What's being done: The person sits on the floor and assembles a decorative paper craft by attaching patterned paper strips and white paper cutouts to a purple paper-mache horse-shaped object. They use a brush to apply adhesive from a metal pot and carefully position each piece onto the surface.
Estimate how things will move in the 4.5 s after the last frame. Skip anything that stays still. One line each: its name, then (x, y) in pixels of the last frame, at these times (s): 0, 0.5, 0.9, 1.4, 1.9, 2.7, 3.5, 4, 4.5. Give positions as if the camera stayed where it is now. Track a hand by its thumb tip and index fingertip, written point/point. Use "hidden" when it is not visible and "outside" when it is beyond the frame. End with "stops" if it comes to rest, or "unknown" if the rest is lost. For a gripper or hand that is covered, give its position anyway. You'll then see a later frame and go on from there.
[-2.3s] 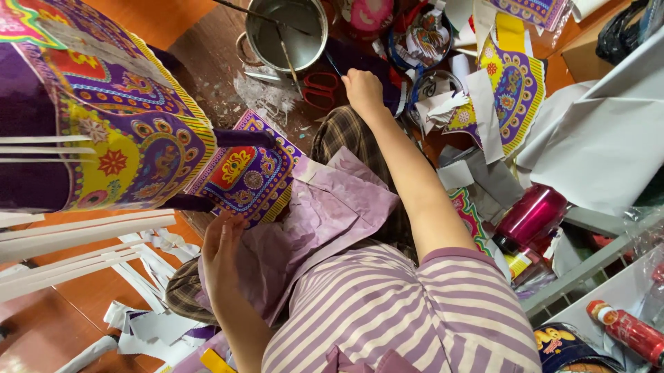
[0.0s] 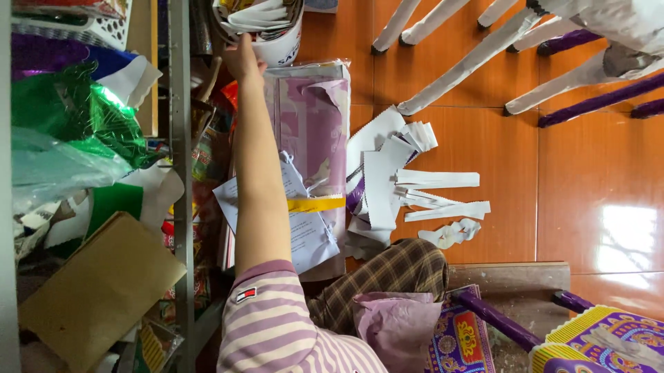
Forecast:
white plastic bucket of paper cutouts: (259, 23) (252, 19) (275, 20) (427, 174) (454, 325) (474, 345) (488, 356) stops
white triangular paper piece: hidden hidden hidden hidden hidden hidden (482, 364) (452, 371) (436, 372)
left hand: (246, 35)/(243, 44) (251, 54)/(240, 48) (261, 42)/(254, 29) (391, 162)/(383, 138) (425, 298)/(430, 289) (429, 313)/(457, 307) (442, 345)/(456, 347) (443, 357)/(433, 356) (434, 357)/(435, 354)

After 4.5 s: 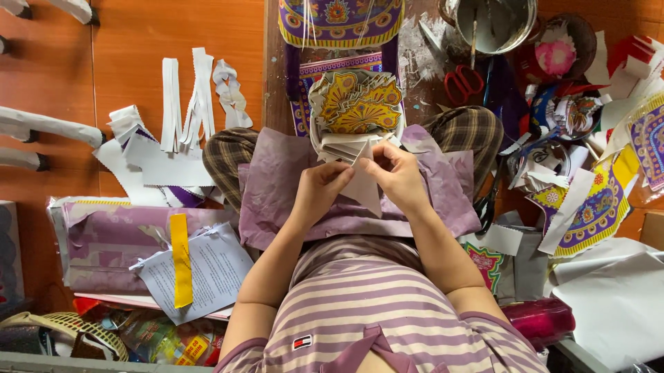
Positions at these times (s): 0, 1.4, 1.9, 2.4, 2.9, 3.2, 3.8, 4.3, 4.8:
white triangular paper piece: (363, 181) (370, 179) (351, 179) (330, 153) (341, 158) (345, 155) (365, 159) (352, 154) (352, 189)
left hand: (353, 175)/(353, 171) (350, 183)/(351, 184) (338, 179)/(330, 157) (322, 160)/(315, 154) (331, 165)/(325, 156) (330, 160)/(324, 146) (325, 163)/(324, 145) (344, 150)/(339, 148) (353, 178)/(356, 176)
right hand: (358, 163)/(362, 162) (373, 148)/(381, 158) (351, 155)/(348, 151) (347, 181)/(353, 180) (354, 172)/(353, 168) (357, 169)/(356, 167) (380, 166)/(378, 162) (367, 167)/(366, 154) (367, 169)/(364, 169)

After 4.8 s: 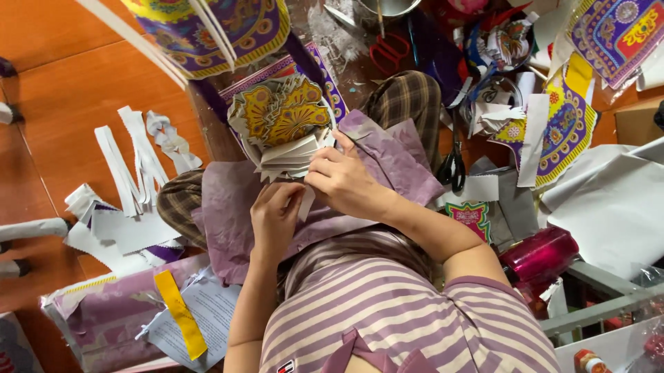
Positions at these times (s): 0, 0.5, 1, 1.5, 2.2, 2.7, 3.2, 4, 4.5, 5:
white triangular paper piece: (307, 199) (322, 179) (472, 35) (437, 58) stops
white triangular paper piece: hidden hidden hidden hidden hidden (270, 148) (287, 155) (332, 135) (306, 162) (303, 179)
left hand: (303, 189)/(304, 187) (307, 179)/(305, 177) (240, 191)/(235, 183) (250, 178)/(247, 166) (262, 183)/(252, 158) (259, 167)/(243, 146) (278, 152)/(276, 147) (263, 126)/(255, 110) (304, 155)/(298, 138) (297, 157)/(298, 143)
right hand: (312, 177)/(308, 178) (321, 189)/(316, 173) (476, 44)/(489, 21) (311, 149)/(299, 141) (294, 144)/(288, 146) (281, 142)/(267, 129) (279, 131)/(281, 125) (349, 103)/(356, 104) (303, 135)/(312, 129) (301, 140)/(307, 136)

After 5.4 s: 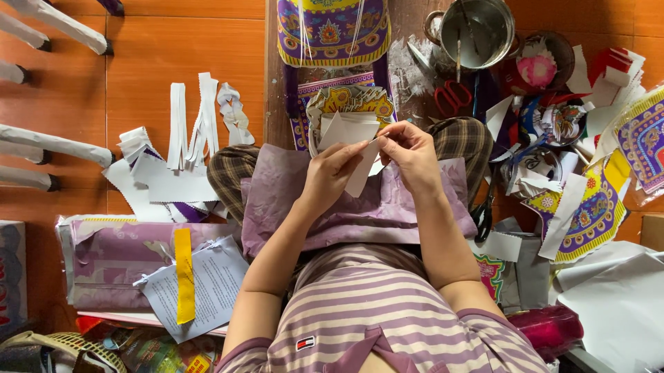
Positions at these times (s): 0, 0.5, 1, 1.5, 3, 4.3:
white triangular paper piece: (362, 169) (358, 165) (346, 151) (344, 177) (357, 161) (353, 176)
left hand: (361, 158)/(369, 143) (354, 164)/(344, 128) (339, 155)/(344, 155) (337, 181)/(345, 176) (362, 176)/(363, 177) (356, 170)/(358, 161)
right hand: (377, 139)/(379, 134) (385, 134)/(384, 132) (395, 129)/(397, 127) (377, 174)/(375, 166) (353, 165)/(353, 158) (355, 160)/(361, 165)

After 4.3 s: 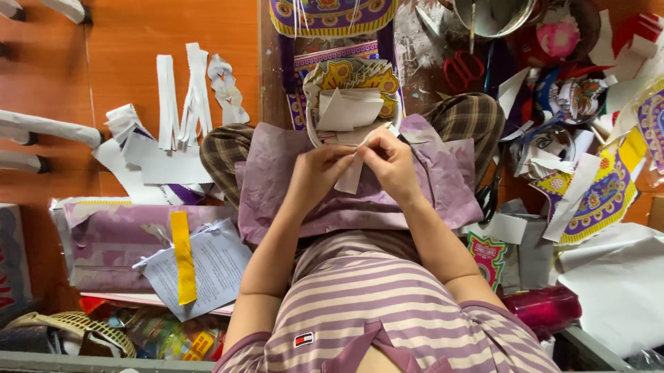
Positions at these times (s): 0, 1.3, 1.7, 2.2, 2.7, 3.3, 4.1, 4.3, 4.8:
white triangular paper piece: (353, 168) (348, 161) (332, 146) (333, 136) (345, 134) (541, 90) (513, 83) stops
white triangular paper piece: hidden hidden hidden hidden hidden hidden (339, 105) (342, 106) (350, 147)
left hand: (355, 163)/(358, 152) (351, 160)/(351, 157) (325, 132)/(328, 137) (335, 144)/(324, 125) (342, 151)/(330, 128) (307, 152)/(305, 136) (308, 150)/(311, 142) (314, 154)/(316, 145) (349, 155)/(351, 150)
right hand: (354, 151)/(361, 156) (382, 128)/(373, 127) (344, 165)/(341, 169) (352, 165)/(349, 158) (365, 161)/(361, 152) (534, 111)/(536, 108) (361, 113)/(357, 94) (348, 100)/(345, 88) (359, 143)/(359, 144)

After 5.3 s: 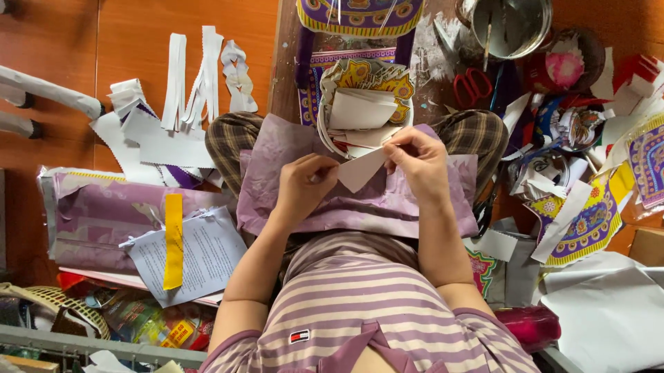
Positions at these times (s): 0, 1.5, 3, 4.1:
white triangular paper piece: (361, 170) (353, 169) (366, 210) (326, 149)
left hand: (339, 172)/(339, 168) (357, 178)/(356, 188) (355, 204)/(354, 206) (324, 148)/(320, 128)
right hand: (382, 148)/(385, 150) (364, 170)/(359, 154) (359, 198)/(362, 201) (346, 177)/(342, 172)

